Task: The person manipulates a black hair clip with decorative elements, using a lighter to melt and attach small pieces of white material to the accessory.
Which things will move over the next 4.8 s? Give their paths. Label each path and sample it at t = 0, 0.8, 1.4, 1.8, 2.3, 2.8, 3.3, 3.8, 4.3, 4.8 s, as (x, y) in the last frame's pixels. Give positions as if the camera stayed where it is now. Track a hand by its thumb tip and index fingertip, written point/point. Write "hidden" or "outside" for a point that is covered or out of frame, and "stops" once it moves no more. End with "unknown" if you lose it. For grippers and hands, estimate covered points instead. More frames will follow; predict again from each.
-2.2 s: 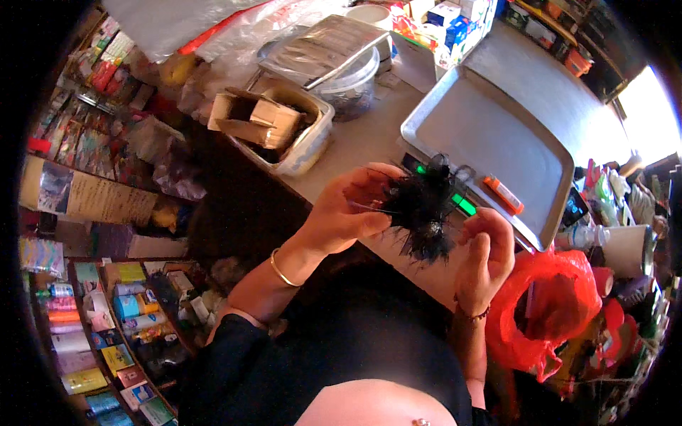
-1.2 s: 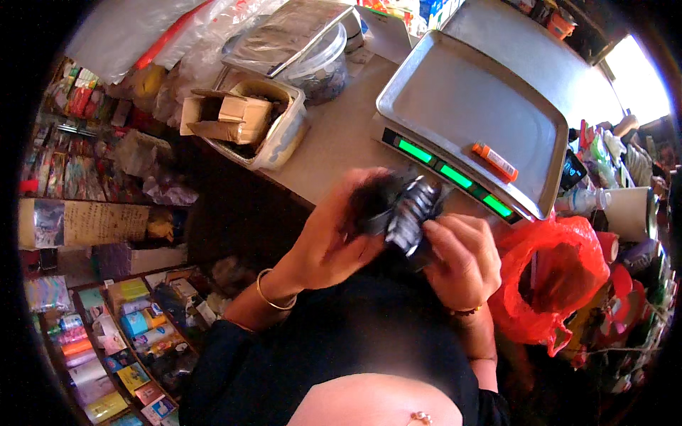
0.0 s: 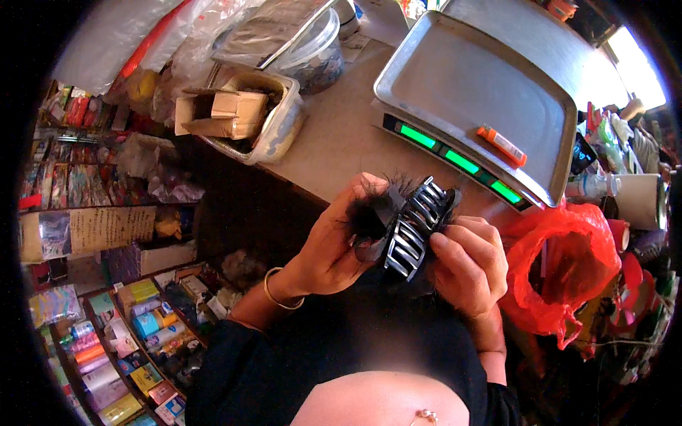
black feathered hair claw clip: (407, 227) (410, 203) (396, 218) (392, 233) (395, 240) (402, 232) (408, 233) (408, 213) (412, 209) (413, 201)
left hand: (375, 227)/(383, 191) (401, 264)/(375, 167) (402, 257)/(387, 184) (391, 266)/(396, 215) (370, 249)/(403, 213) (401, 232)/(406, 211) (406, 215)/(417, 218) (404, 229)/(401, 182) (409, 230)/(409, 191) (410, 222)/(413, 185)
right hand: (422, 252)/(436, 232) (435, 217)/(441, 197) (418, 259)/(461, 167) (416, 259)/(429, 233) (418, 270)/(435, 256) (425, 261)/(432, 241) (420, 267)/(433, 253) (417, 266)/(416, 251) (414, 261)/(415, 245) (429, 246)/(459, 210)

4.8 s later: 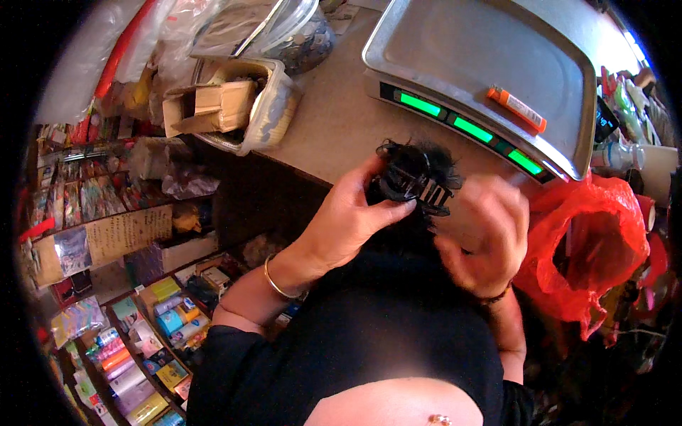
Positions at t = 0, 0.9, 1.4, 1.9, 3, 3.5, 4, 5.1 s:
black feathered hair claw clip: (416, 179) (426, 186) (381, 163) (359, 173) (358, 216) (358, 223) (377, 240) (379, 246)
orange lighter: (517, 109) (517, 109) (517, 109) (471, 182) (405, 174) (418, 162) (430, 178) (423, 199)
left hand: (413, 204)/(414, 160) (423, 208)/(418, 172) (373, 179)/(371, 149) (350, 193)/(348, 161) (342, 236)/(356, 199) (341, 242)/(357, 206) (346, 262)/(385, 215) (348, 277)/(394, 207)
right hand: (435, 231)/(467, 189) (475, 186)/(473, 150) (523, 109)/(522, 80) (466, 199)/(468, 176) (403, 180)/(406, 171) (413, 174)/(414, 158) (408, 206)/(411, 190) (428, 195)/(425, 214)

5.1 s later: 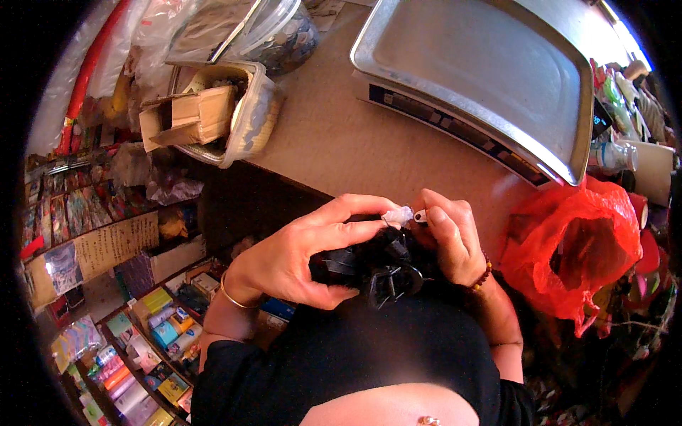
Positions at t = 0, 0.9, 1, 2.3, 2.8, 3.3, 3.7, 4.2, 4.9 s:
black feathered hair claw clip: (378, 266) (379, 265) (379, 266) (378, 262) (381, 255) (382, 256) (382, 254) (382, 236) (394, 188)
orange lighter: (424, 217) (427, 220) (427, 220) (429, 212) (434, 205) (430, 212) (430, 212) (446, 172) (455, 177)
small white glue stick piece: (396, 217) (396, 217) (396, 217) (399, 213) (401, 206) (399, 207) (400, 206) (393, 183) (471, 152)
left hand: (348, 297)/(394, 227) (348, 292)/(392, 228) (348, 292)/(392, 227) (351, 284)/(404, 224) (349, 285)/(400, 217) (349, 275)/(403, 219) (351, 283)/(395, 218) (356, 273)/(388, 202) (387, 230)/(381, 159)
right hand: (427, 210)/(423, 227) (424, 214)/(421, 226) (424, 214)/(421, 226) (429, 209)/(427, 218) (429, 204)/(427, 211) (430, 206)/(430, 214) (430, 209)/(430, 217) (438, 177)/(448, 161) (492, 158)/(486, 145)

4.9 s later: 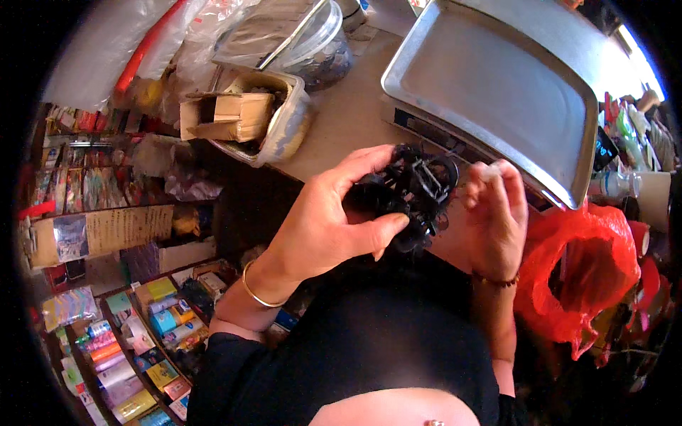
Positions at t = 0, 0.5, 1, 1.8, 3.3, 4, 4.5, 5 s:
black feathered hair claw clip: (410, 194) (424, 179) (427, 186) (430, 188) (439, 211) (437, 228) (448, 231) (444, 225)
small white glue stick piece: (480, 171) (459, 223) (449, 223) (442, 223) (524, 199) (505, 218) (501, 191) (525, 186)
left hand: (401, 228)/(402, 170) (417, 221)/(405, 144) (416, 231)/(406, 131) (412, 231)/(413, 130) (436, 263)/(422, 159) (433, 262)/(425, 204) (438, 278)/(442, 206) (448, 260)/(435, 168)
right hand: (498, 177)/(494, 166) (449, 233)/(492, 212) (450, 228)/(468, 214) (445, 233)/(459, 217) (533, 197)/(513, 184) (521, 224)/(501, 204) (508, 193)/(495, 182) (535, 189)/(526, 176)

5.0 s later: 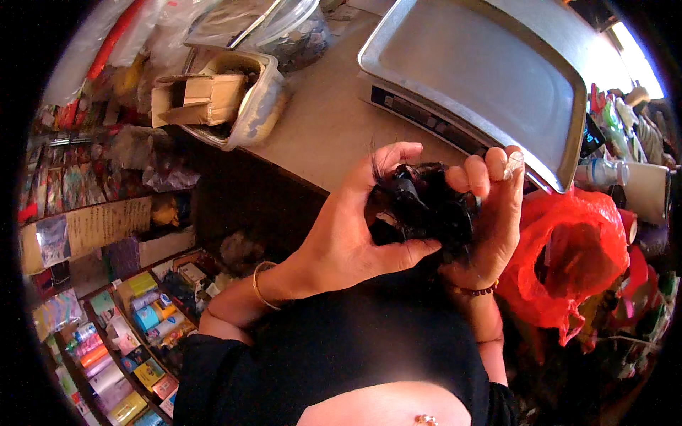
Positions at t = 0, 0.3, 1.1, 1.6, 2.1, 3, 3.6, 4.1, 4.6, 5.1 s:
black feathered hair claw clip: (424, 206) (422, 203) (429, 224) (423, 230) (418, 205) (425, 194) (427, 196) (425, 196) (428, 199) (426, 215)
small white glue stick piece: (513, 165) (511, 168) (523, 171) (491, 144) (485, 256) (434, 244) (428, 239) (432, 241) (472, 284) (491, 189)
left hand: (430, 244)/(414, 146) (423, 242)/(420, 150) (415, 263)/(434, 239) (389, 276)/(411, 275) (377, 254)/(397, 247) (382, 263)/(409, 259) (383, 265)/(400, 262) (387, 269)/(412, 263) (385, 266)/(411, 255) (405, 246)/(422, 216)
right hand: (524, 169)/(514, 155) (523, 172)/(508, 156) (532, 173)/(519, 152) (505, 150)/(478, 139) (453, 276)/(481, 262) (435, 268)/(441, 254) (434, 280)/(446, 238) (433, 252)/(442, 253) (450, 299)/(484, 288) (495, 197)/(504, 181)

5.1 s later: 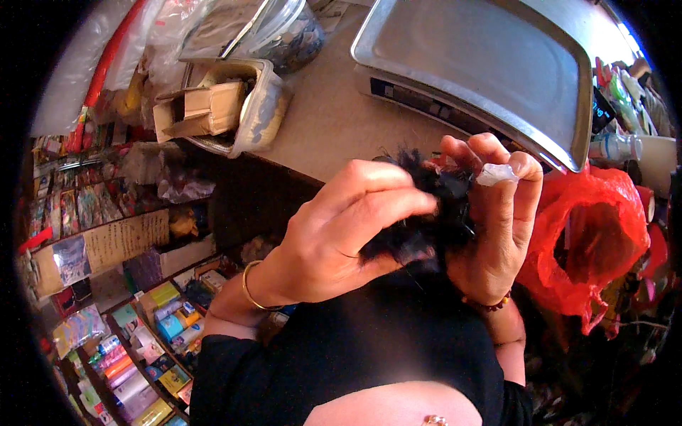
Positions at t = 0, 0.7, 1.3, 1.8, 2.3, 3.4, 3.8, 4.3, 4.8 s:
black feathered hair claw clip: (428, 208) (427, 202) (420, 198) (383, 171) (316, 116) (406, 198) (390, 204) (395, 200) (399, 202)
small white glue stick piece: (496, 174) (478, 190) (463, 179) (476, 177) (518, 133) (531, 92) stops
left hand: (410, 242)/(424, 209) (405, 242)/(408, 206) (410, 232)/(406, 212) (389, 201)/(378, 186) (297, 138)/(286, 123) (382, 258)/(394, 238) (363, 265)/(389, 258) (364, 266)/(393, 262) (358, 268)/(389, 261)
right hand: (501, 181)/(510, 164) (472, 191)/(494, 178) (464, 185)/(476, 167) (483, 184)/(487, 168) (521, 137)/(552, 118) (425, 236)/(435, 164) (413, 231)/(419, 176) (406, 232)/(421, 180) (405, 250)/(414, 177)

